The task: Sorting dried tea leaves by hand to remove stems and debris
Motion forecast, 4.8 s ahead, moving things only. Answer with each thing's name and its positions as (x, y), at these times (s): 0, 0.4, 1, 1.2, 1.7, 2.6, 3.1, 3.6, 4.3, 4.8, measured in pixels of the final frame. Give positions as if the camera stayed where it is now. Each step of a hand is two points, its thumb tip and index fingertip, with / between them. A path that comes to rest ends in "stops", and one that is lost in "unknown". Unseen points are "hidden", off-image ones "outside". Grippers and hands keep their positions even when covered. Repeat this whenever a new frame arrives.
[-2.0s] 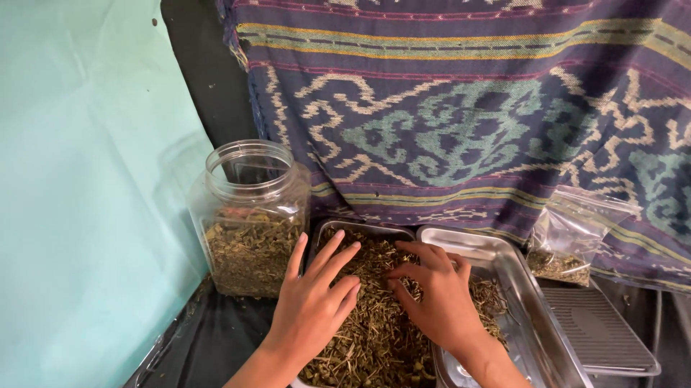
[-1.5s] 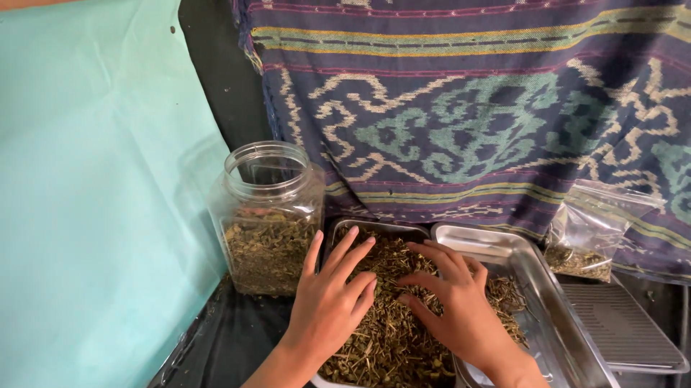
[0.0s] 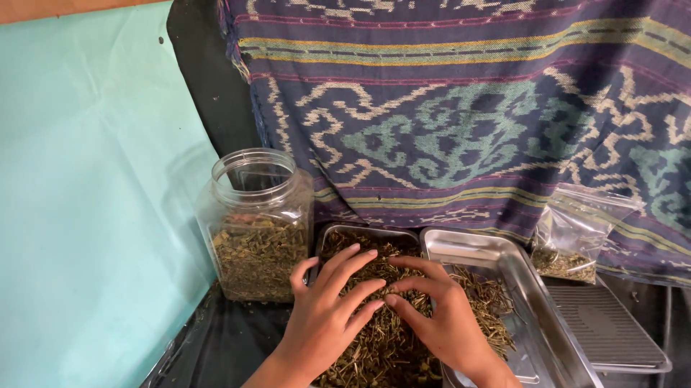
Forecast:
small yellow-green dried tea leaf: hidden (387, 310) (323, 215) (272, 170) hidden hidden hidden hidden hidden hidden
left hand: (382, 302)/(383, 284) (383, 307)/(387, 301) (321, 217)/(314, 215) (260, 174)/(263, 181) (363, 311)/(358, 279) (378, 303)/(377, 288) (386, 308)/(391, 288) (382, 308)/(379, 305) (372, 300)/(374, 296) (376, 301)/(375, 297)
right hand: (388, 298)/(385, 292) (384, 314)/(381, 314) (392, 299)/(382, 305) (391, 297)/(381, 305) (398, 293)/(386, 297) (396, 308)/(397, 303) (393, 300)/(389, 294) (391, 307)/(386, 306) (419, 282)/(415, 277) (417, 293)/(426, 289)

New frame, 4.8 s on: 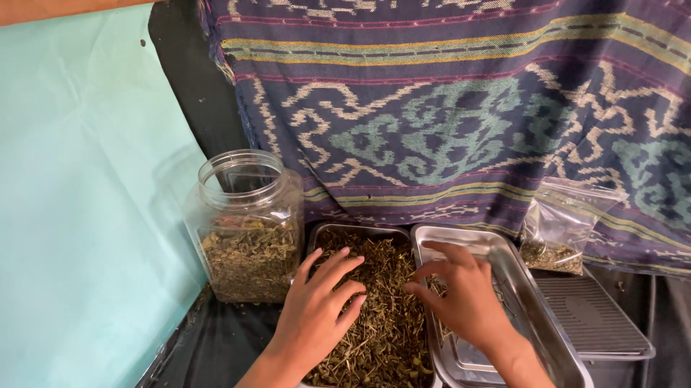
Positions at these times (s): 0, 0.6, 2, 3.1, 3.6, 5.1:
left hand: (364, 297)/(364, 293) (374, 304)/(376, 290) (362, 303)/(355, 307) (363, 301)/(363, 298) (360, 300)/(363, 293) (362, 311)/(362, 311)
right hand: (406, 289)/(415, 285) (382, 300)/(381, 297) (376, 323)/(382, 317) (404, 287)/(399, 282) (428, 277)/(439, 283) (396, 302)/(396, 303)

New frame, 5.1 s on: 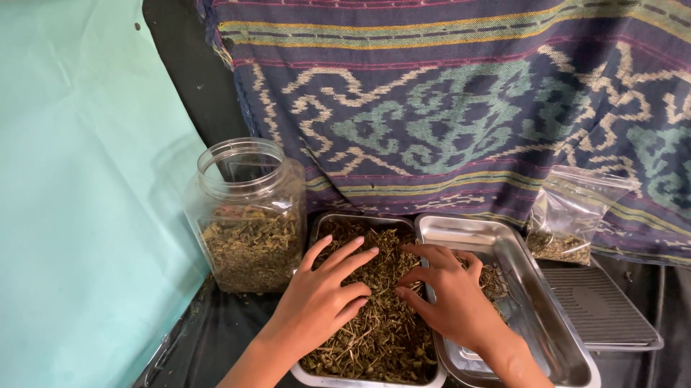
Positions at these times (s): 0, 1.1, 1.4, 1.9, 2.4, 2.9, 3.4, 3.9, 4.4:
small dried tea leaf: hidden (308, 180) (241, 154) hidden hidden hidden hidden hidden hidden
left hand: (365, 301)/(365, 301) (299, 182)/(303, 179) (233, 162)/(238, 165) (352, 234)/(353, 218) (369, 287)/(367, 285) (362, 282)/(359, 284) (361, 281)/(356, 283) (361, 282)/(356, 286) (363, 287)/(356, 292)
right hand: (399, 292)/(399, 292) (390, 287)/(388, 285) (394, 285)/(391, 282) (389, 291)/(388, 289) (387, 284)/(384, 282) (421, 270)/(419, 260) (402, 294)/(406, 293) (416, 277)/(411, 273) (407, 288)/(402, 284)

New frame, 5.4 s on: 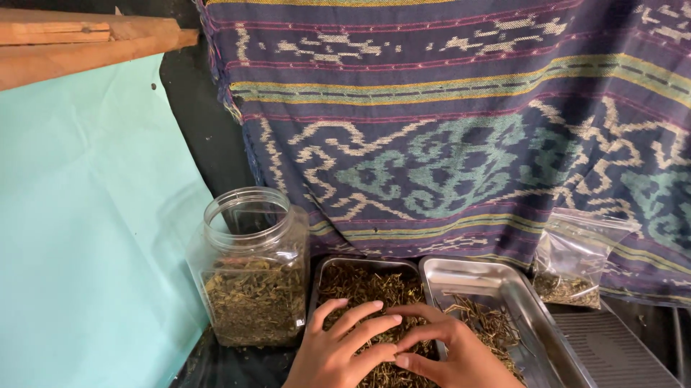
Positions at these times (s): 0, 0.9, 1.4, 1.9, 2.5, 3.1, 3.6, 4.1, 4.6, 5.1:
small dried tea leaf: (395, 355) (253, 210) hidden hidden hidden hidden hidden hidden hidden hidden
left hand: (408, 384)/(397, 350) (242, 212)/(246, 213) (354, 298)/(356, 290) (375, 373)/(340, 349) outside/(378, 304) (396, 364)/(378, 346) outside/(358, 319) outside/(343, 341) (379, 330)/(378, 326) (378, 327)/(375, 329)
right hand: (393, 356)/(384, 355) (415, 320)/(412, 320) (411, 325)/(407, 324) (410, 329)/(405, 328) (413, 329)/(406, 325) (413, 329)/(409, 325) outside/(412, 317) (414, 362)/(412, 335) (401, 345)/(405, 314) (412, 332)/(409, 324)

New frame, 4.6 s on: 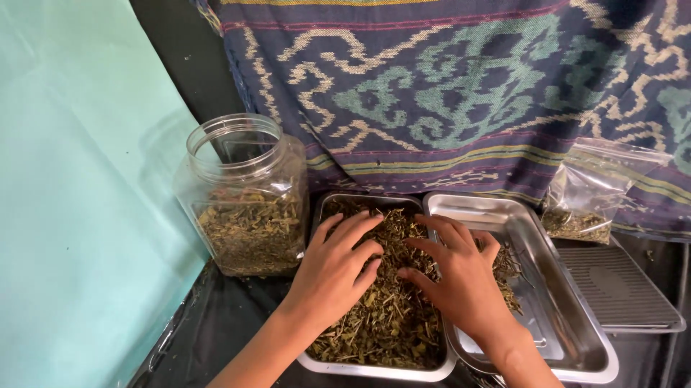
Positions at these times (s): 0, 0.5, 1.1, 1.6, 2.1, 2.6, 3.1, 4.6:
thin dried tea stem: hidden hidden (400, 256) (442, 233) hidden hidden hidden hidden
left hand: (378, 260)/(378, 256) (378, 256)/(374, 258) (394, 270)/(391, 252) (373, 260)/(371, 262) (374, 264)/(370, 265) (382, 269)/(384, 254) (386, 265)/(381, 263) (375, 264)/(374, 265)
right hand: (401, 274)/(407, 245) (413, 262)/(409, 255) (410, 257)/(408, 253) (445, 238)/(448, 230) (413, 289)/(420, 279) (409, 267)/(404, 267) (400, 268)/(399, 265) (445, 248)/(458, 258)

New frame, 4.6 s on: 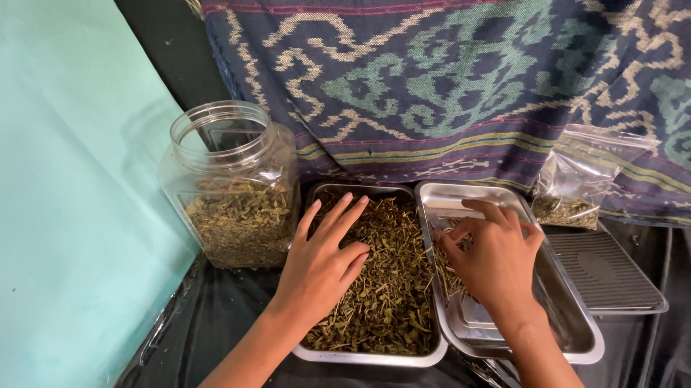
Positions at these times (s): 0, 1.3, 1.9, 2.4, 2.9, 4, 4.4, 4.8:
left hand: (366, 254)/(365, 255) (287, 153)/(274, 156) (355, 218)/(356, 210) (370, 258)/(368, 255) (369, 261)/(363, 262) (366, 255)/(364, 252) (364, 255)/(362, 254) (359, 250)/(359, 247)
right hand: (436, 237)/(448, 246) (404, 237)/(406, 234) (375, 272)/(370, 256) (394, 250)/(392, 246) (418, 232)/(415, 229) (442, 251)/(433, 251) (449, 239)/(443, 232) (415, 274)/(415, 256)

